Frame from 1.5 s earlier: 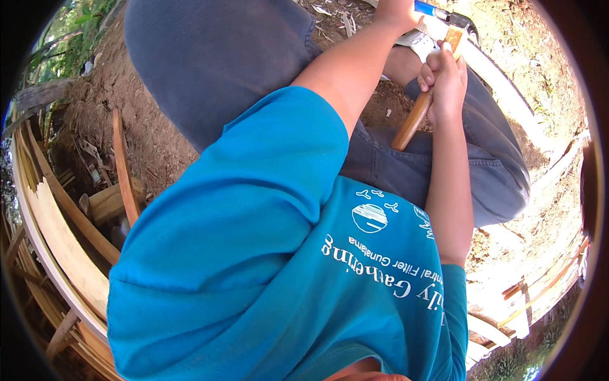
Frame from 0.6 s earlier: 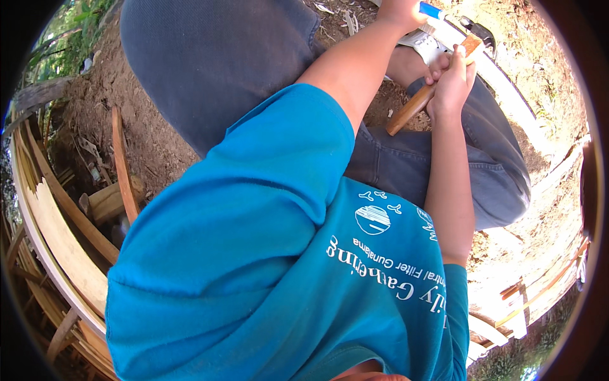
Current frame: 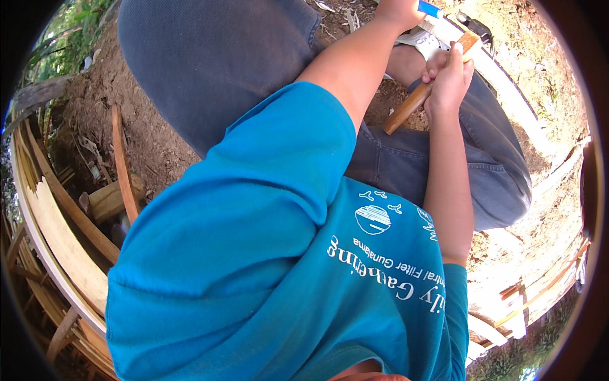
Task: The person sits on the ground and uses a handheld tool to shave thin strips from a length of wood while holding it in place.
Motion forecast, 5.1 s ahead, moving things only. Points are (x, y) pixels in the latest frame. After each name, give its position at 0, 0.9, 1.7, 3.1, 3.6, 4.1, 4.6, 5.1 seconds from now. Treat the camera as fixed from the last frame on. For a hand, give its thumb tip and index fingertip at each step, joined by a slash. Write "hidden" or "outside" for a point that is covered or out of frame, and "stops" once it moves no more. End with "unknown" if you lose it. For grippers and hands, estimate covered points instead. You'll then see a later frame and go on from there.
claw hammer with wooden handle: (444, 70) (450, 70) (443, 70) (440, 68) (439, 69) (436, 70) (436, 68) (464, 74)
blue-handled chisel: (422, 7) (427, 5) (419, 5) (420, 3) (421, 4) (418, 6) (416, 4) (440, 26)
left hand: (426, 3)/outside (428, 5)/outside (419, 3)/outside (424, 3)/outside (425, 5)/outside (424, 6)/outside (415, 5)/outside (446, 34)/(443, 23)
right hand: (451, 43)/(449, 49) (457, 45)/(453, 50) (448, 42)/(447, 47) (448, 41)/(443, 43) (449, 44)/(447, 50) (447, 43)/(444, 48) (446, 42)/(442, 47) (483, 51)/(474, 50)

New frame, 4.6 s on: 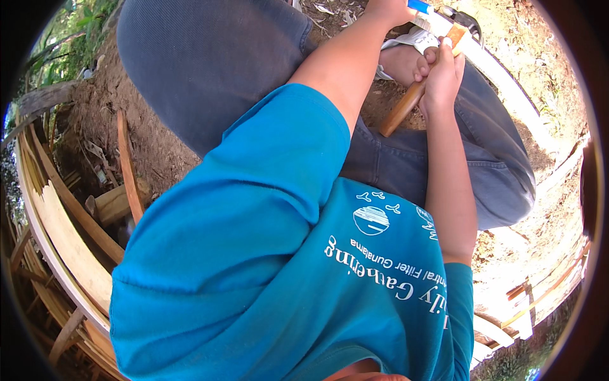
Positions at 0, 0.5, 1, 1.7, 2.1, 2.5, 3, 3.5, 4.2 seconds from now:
claw hammer with wooden handle: (434, 68) (462, 72) (493, 91) (527, 131) (534, 146) (534, 143) (531, 139) stops
blue-handled chisel: (412, 4) (437, 25) (476, 50) (500, 69) (513, 69) (506, 76) (500, 74) stops
long pale strip of wood: (437, 25) (437, 25) (437, 25) (451, 32) (448, 32) (451, 28) (448, 17) (453, 21) (453, 21)
left hand: (412, 5)/outside (443, 33)/(440, 22) (467, 53)/(474, 34) (430, 47)/(431, 14) (442, 55)/(443, 24) (445, 41)/(444, 18) (410, 6)/outside (346, 13)/(335, 1) (346, 18)/(342, 6)
right hand: (442, 41)/(438, 46) (479, 48)/(471, 47) (498, 51)/(501, 59) (545, 95)/(538, 86) (557, 118)/(544, 100) (554, 117)/(540, 100) (552, 114)/(538, 100) (549, 114)/(538, 102) (548, 110)/(536, 99)

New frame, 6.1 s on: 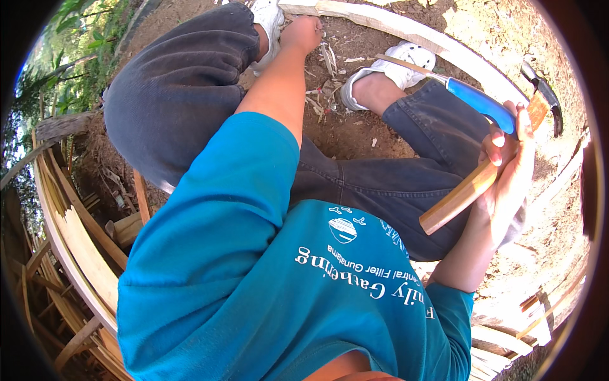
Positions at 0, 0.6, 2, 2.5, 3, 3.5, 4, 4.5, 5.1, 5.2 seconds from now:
claw hammer with wooden handle: (501, 158) (516, 164) (515, 148) (513, 157) (519, 167) (524, 166) (502, 123) (463, 73) (465, 129) (461, 136)
blue-handled chisel: (458, 89) (495, 93) (493, 89) (491, 93) (504, 99) (511, 88) (452, 58) (432, 43) stops
long pale strip of wood: (421, 34) (421, 34) (421, 34) (421, 34) (421, 34) (415, 40) (411, 45) (433, 67) stops
left hand: (320, 29)/(317, 27) (412, 12)/(418, 12) outside outside (453, 33)/(441, 32) (403, 47)/(403, 29) (392, 51)/(391, 27) (438, 56)/(440, 25) (433, 46)/(441, 33) (434, 45)/(441, 33)
right hand: (526, 119)/(514, 106) (547, 132)/(534, 118) (543, 122)/(530, 106) (546, 127)/(531, 109) (550, 138)/(540, 123) (549, 137)/(541, 119) (495, 90)/(505, 72) (445, 47)/(449, 29) (483, 89)/(481, 92) (477, 95)/(476, 100)

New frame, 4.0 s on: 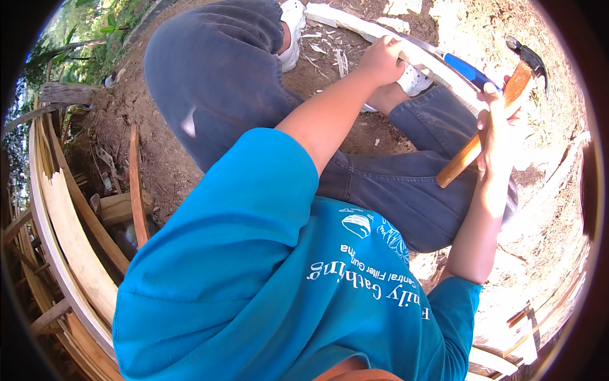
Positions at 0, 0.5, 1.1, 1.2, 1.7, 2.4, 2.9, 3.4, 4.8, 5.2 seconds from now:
claw hammer with wooden handle: (495, 116) (463, 76) (464, 123) (460, 129) (448, 125) (444, 122) (443, 118) (445, 111) (429, 116) (432, 116)
blue-handled chisel: (455, 63) (439, 52) (436, 55) (440, 54) (432, 57) (438, 53) (434, 47) (426, 39) (433, 49) (434, 51)
long pale strip of wood: (419, 59) (436, 70) stops
left hand: (401, 62)/(403, 42) (442, 65)/(446, 39) (438, 59)/(446, 49) (439, 58)/(446, 48) (435, 63)/(439, 45) (443, 51)/(445, 52) (433, 38)/(443, 46) (432, 34)/(438, 39) (438, 61)/(436, 55) (436, 56)/(439, 57)
right hand: (488, 87)/(498, 77) (450, 53)/(454, 40) (479, 88)/(477, 92) (474, 93)/(473, 99) (458, 95)/(458, 99) (455, 91)/(449, 85) (449, 87)/(447, 90) (452, 83)/(449, 90) (440, 86)/(441, 93) (441, 85)/(442, 90)

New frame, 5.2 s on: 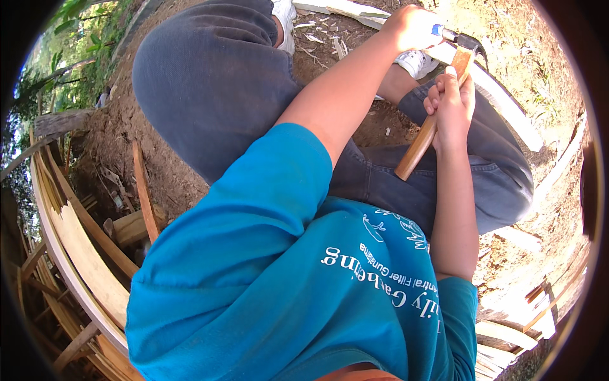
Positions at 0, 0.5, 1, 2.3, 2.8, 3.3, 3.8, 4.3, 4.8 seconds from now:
claw hammer with wooden handle: (443, 103) (445, 100) (440, 98) (445, 97) (443, 102) (440, 94) (454, 101) (437, 98) (436, 91)
blue-handled chisel: (435, 30) (435, 30) (435, 31) (430, 18) (436, 27) (432, 25) (433, 29) (425, 19) (424, 23)
left hand: (437, 34)/(441, 35) (443, 40)/(440, 30) (444, 40)/(441, 28) (431, 4)/(437, 13) (433, 12)/(434, 16) (435, 16)/(438, 21) (438, 35)/(434, 29) (434, 17)/(438, 23) (431, 17)/(435, 20)

